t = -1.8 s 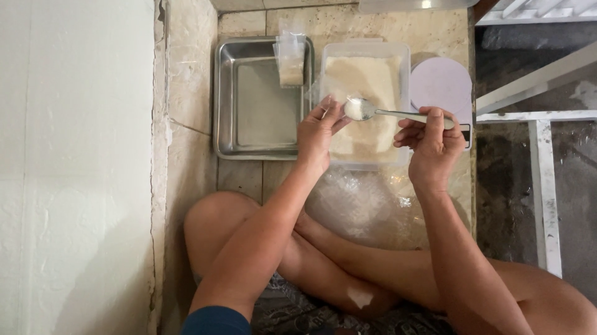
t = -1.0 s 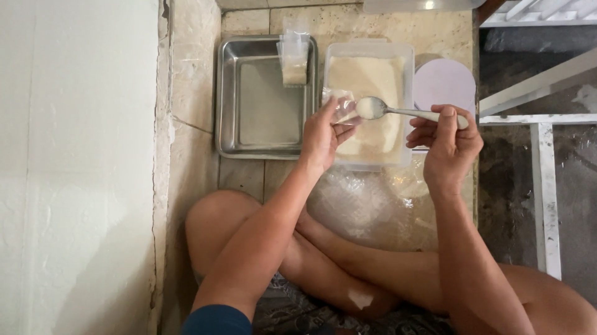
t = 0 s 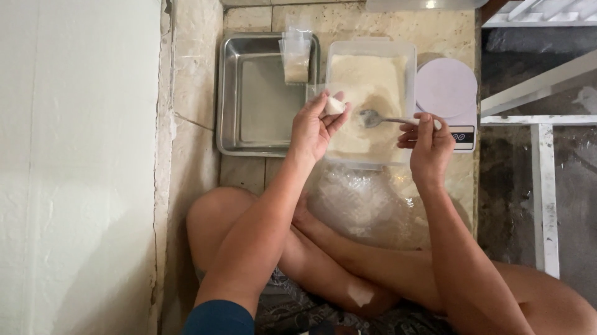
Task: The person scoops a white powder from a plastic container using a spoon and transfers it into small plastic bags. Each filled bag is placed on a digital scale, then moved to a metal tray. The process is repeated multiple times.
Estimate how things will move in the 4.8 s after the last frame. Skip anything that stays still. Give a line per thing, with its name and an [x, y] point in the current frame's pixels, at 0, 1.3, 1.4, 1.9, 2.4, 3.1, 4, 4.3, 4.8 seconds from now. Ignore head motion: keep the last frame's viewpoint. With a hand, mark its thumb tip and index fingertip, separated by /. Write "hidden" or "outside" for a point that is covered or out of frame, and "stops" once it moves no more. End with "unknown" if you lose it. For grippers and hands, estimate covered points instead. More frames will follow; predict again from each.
metal spoon: [401, 120] [416, 108] [431, 108] [407, 121] [389, 131] stops
small clear plastic bag: [332, 103] [347, 105] [344, 105] [367, 121] [441, 85] [452, 100] [452, 100] [452, 100] [447, 98]
left hand: [325, 94]/[329, 93] [332, 97]/[344, 100] [328, 97]/[341, 100] [357, 104]/[370, 105] [355, 117]/[358, 115] stops
right hand: [430, 116]/[417, 118] [457, 111]/[441, 109] [471, 109]/[456, 109] [380, 114]/[382, 117] [461, 80]/[456, 85] [530, 149]/[525, 155] [524, 145]/[518, 147] [524, 145]/[519, 148] [474, 107]/[475, 114]

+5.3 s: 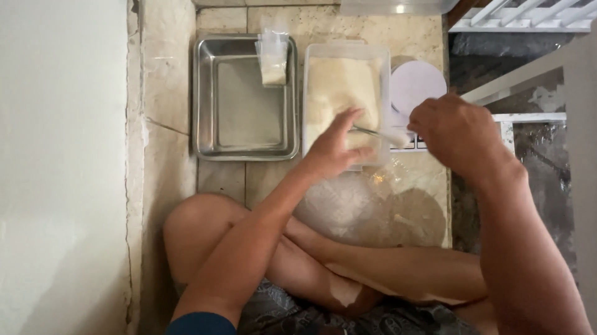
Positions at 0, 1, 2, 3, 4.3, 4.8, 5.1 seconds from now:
small clear plastic bag: [399, 137] [348, 139] [390, 110] [417, 92] [427, 89] [279, 88] [272, 66]
left hand: [377, 150]/[362, 110] [356, 138]/[352, 139] [354, 136]/[349, 120] [342, 125]/[340, 115] [344, 132]/[347, 122] [260, 113]/[248, 95] [264, 95]/[250, 85]
right hand: [415, 121]/[422, 124] [359, 134]/[358, 140] [417, 102]/[414, 100] [395, 134]/[391, 130] [450, 87]/[449, 84] [280, 79]/[281, 71] [276, 69]/[275, 64]

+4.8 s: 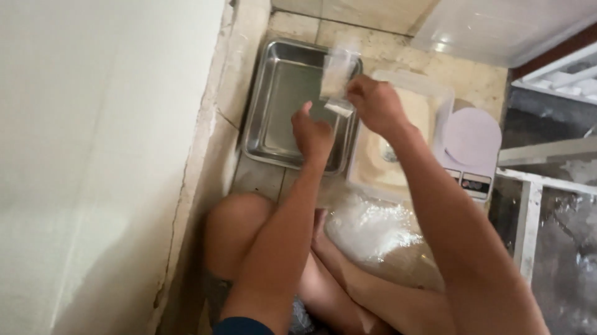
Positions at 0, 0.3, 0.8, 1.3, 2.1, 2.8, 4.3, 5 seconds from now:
metal spoon: [392, 154] [392, 154] [392, 154] [392, 154] [392, 154] [422, 171] [466, 166] [466, 165]
small clear plastic bag: [341, 104] [334, 81] [336, 76] stops
small clear plastic bag: hidden hidden hidden hidden [430, 222] [391, 125] [377, 117] [383, 125]
left hand: [317, 124]/[308, 105] [324, 108]/[311, 95] [326, 86]/[318, 73] [326, 102]/[312, 72] [427, 225]/[427, 219] [399, 136]/[398, 136] [389, 123]/[389, 127] [396, 126]/[396, 130]
right hand: [350, 98]/[352, 90] [341, 85]/[341, 80] [356, 98]/[359, 89] [367, 244]/[383, 227] [441, 223]/[440, 215] [441, 183]/[454, 175] [502, 175]/[492, 171] [503, 174]/[491, 170]

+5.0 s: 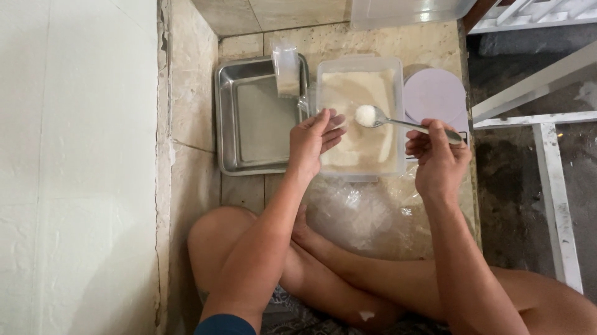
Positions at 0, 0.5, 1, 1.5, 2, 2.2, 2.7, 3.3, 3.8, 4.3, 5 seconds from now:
metal spoon: [409, 126] [410, 126] [422, 125] [412, 128] [405, 129] [407, 131] [396, 132] [384, 141] [426, 124] [405, 124] [407, 134]
small clear plastic bag: [318, 111] [319, 107] [332, 106] [328, 114] [343, 116] [341, 120] [344, 128] [326, 120] [330, 121] stops
left hand: [327, 108]/[334, 111] [324, 106]/[333, 114] [328, 111]/[327, 110] [324, 110]/[324, 113] [349, 116]/[347, 114] [342, 122]/[342, 112] [332, 111]/[348, 113] [317, 107]/[327, 107] [320, 110]/[331, 110] [327, 111]/[337, 113] [326, 109]/[337, 109]
right hand: [436, 124]/[424, 123] [438, 125]/[427, 125] [449, 124]/[437, 123] [439, 127]/[428, 127] [429, 127]/[418, 127] [431, 127]/[418, 128] [413, 135]/[402, 135] [396, 137]/[389, 139] [453, 122]/[439, 126] [427, 126]/[416, 126] [425, 129]/[417, 131]

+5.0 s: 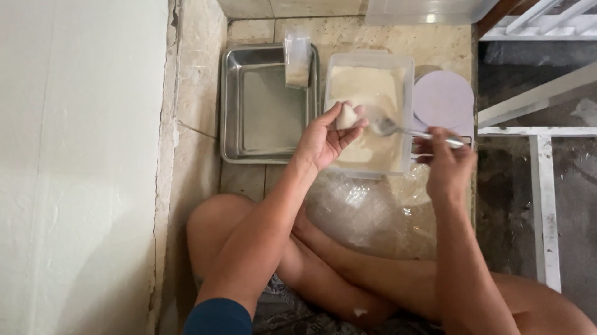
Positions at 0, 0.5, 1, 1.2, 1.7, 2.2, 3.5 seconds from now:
metal spoon: [418, 134] [389, 141] stops
small clear plastic bag: [347, 115] [369, 132] [435, 97] [437, 110] [443, 111] [443, 111] [411, 144]
left hand: [340, 101]/[351, 103] [367, 118]/[371, 118] [357, 118]/[359, 118] [357, 119]/[360, 119] [359, 121]/[361, 120] [357, 123]/[359, 118] [393, 160]/[386, 109]
right hand: [439, 130]/[430, 132] [396, 134]/[396, 133] [463, 95]/[462, 99] [462, 120]/[457, 129] [523, 153]/[520, 161] [515, 152]/[505, 154] [428, 138]/[431, 146]

